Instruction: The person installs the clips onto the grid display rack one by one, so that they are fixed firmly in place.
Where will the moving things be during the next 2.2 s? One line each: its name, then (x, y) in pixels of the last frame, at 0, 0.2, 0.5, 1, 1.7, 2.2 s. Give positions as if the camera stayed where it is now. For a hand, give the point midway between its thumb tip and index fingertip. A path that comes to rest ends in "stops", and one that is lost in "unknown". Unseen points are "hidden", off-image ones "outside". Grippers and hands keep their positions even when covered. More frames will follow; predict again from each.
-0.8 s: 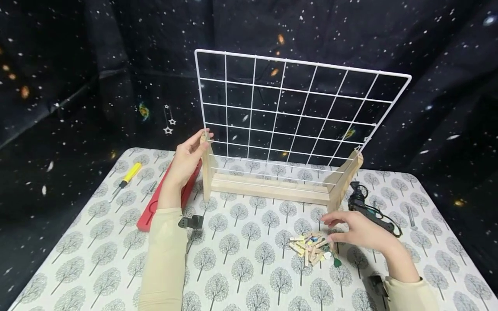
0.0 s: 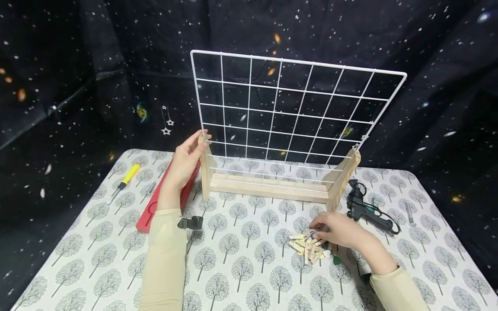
blue heart wooden clip: (313, 236) (311, 232) (317, 228) (302, 187) (207, 88) (190, 34)
right hand: (308, 230) (307, 229) (312, 225) (296, 186) (202, 87) (185, 34)

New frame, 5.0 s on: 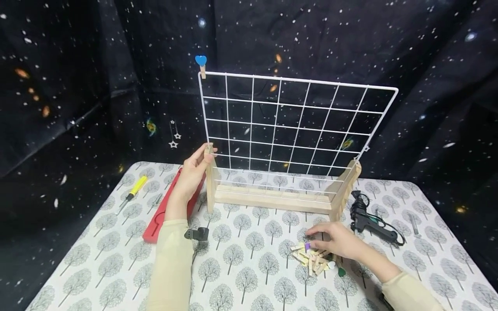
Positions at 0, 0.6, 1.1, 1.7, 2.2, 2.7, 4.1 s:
purple heart wooden clip: (307, 248) (308, 246) (307, 236) (300, 196) (274, 151) (242, 86) (214, 66)
right hand: (304, 237) (302, 240) (305, 233) (293, 195) (267, 153) (234, 86) (211, 62)

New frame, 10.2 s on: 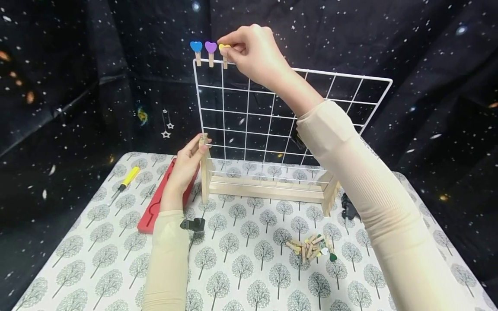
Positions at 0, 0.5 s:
right hand: (220, 49) (233, 48)

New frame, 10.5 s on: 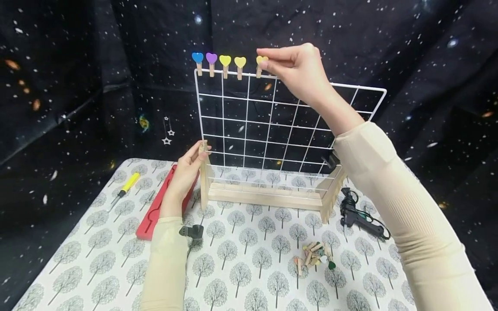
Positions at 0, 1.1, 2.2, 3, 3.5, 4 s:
right hand: (256, 63) (248, 63) (265, 89) (294, 255) (291, 264) (288, 256)

